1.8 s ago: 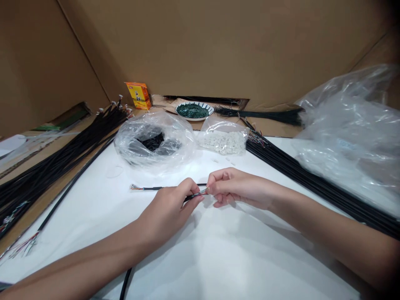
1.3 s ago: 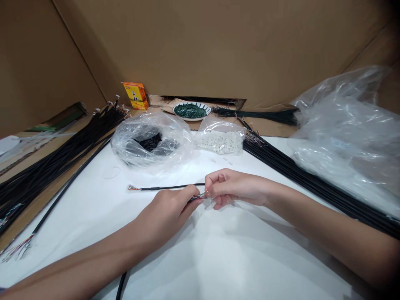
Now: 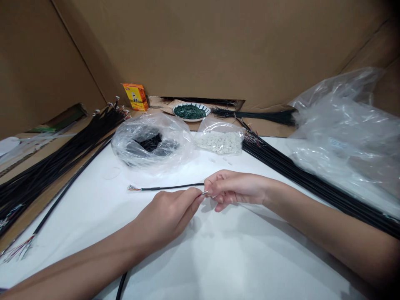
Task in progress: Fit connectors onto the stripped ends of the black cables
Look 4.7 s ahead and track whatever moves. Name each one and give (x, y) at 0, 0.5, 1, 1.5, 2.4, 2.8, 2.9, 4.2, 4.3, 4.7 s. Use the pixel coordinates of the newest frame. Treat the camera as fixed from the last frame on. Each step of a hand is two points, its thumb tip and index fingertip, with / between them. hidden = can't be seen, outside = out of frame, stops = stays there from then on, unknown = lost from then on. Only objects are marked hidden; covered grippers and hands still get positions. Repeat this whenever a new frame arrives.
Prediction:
black cable with stripped ends: (204, 195) (182, 196) (144, 252) (145, 249) (146, 248) (147, 247) (148, 247) (164, 239) stops
left hand: (198, 201)/(197, 204) (197, 190)/(192, 194) (192, 176)/(185, 186) (192, 176)/(184, 186) (194, 176)/(189, 185) (194, 176)/(190, 183) (194, 176)/(190, 184) (193, 192)/(191, 195) (193, 192)/(190, 196) (192, 191)/(187, 195)
right hand: (206, 195)/(208, 198) (202, 187)/(205, 191) (200, 179)/(197, 174) (204, 175)/(198, 166) (202, 175)/(196, 170) (202, 175)/(197, 173) (202, 174)/(198, 174) (200, 178)/(199, 178) (200, 177)/(197, 177) (200, 178)/(197, 181)

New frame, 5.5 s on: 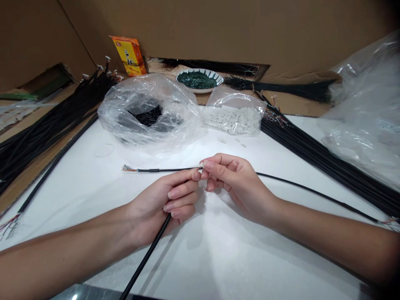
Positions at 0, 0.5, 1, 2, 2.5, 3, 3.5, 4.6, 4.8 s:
black cable with stripped ends: (162, 231) (161, 231) (161, 231) (161, 232) (159, 234) (159, 231) (159, 232) (145, 234) (130, 246)
small white connector: (201, 165) (201, 165) (200, 166) (199, 170) (197, 174) (198, 172) (197, 174) (193, 155) (193, 149)
left hand: (199, 177)/(192, 181) (199, 177)/(194, 179) (200, 177)/(192, 182) (199, 177)/(194, 183) (198, 179)/(192, 185) (197, 173)/(198, 185) (197, 177)/(195, 179) (188, 158)/(187, 174) (184, 151)/(190, 165)
right hand: (205, 162)/(203, 170) (205, 162)/(203, 168) (203, 163)/(201, 167) (201, 166)/(202, 171) (200, 174)/(200, 173) (200, 171)/(199, 172) (200, 172)/(200, 173) (209, 160)/(203, 152) (173, 225)/(171, 195)

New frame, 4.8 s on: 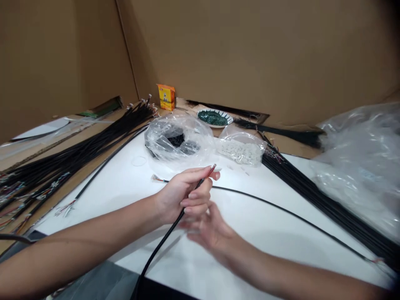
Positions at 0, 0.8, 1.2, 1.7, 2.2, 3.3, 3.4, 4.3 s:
black cable with stripped ends: (174, 226) hidden (234, 161) (216, 182) (214, 197) (199, 179) stops
small white connector: (217, 170) hidden (187, 136) (182, 162) (183, 172) (185, 177) (185, 175) (187, 179)

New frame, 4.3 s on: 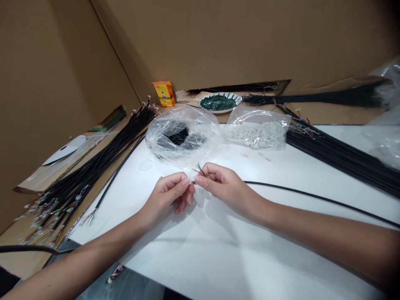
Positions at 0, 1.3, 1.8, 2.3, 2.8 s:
black cable with stripped ends: (206, 176) (209, 177) (215, 178) (216, 179) (216, 183)
right hand: (194, 177)/(206, 186) (199, 177)/(214, 187) stops

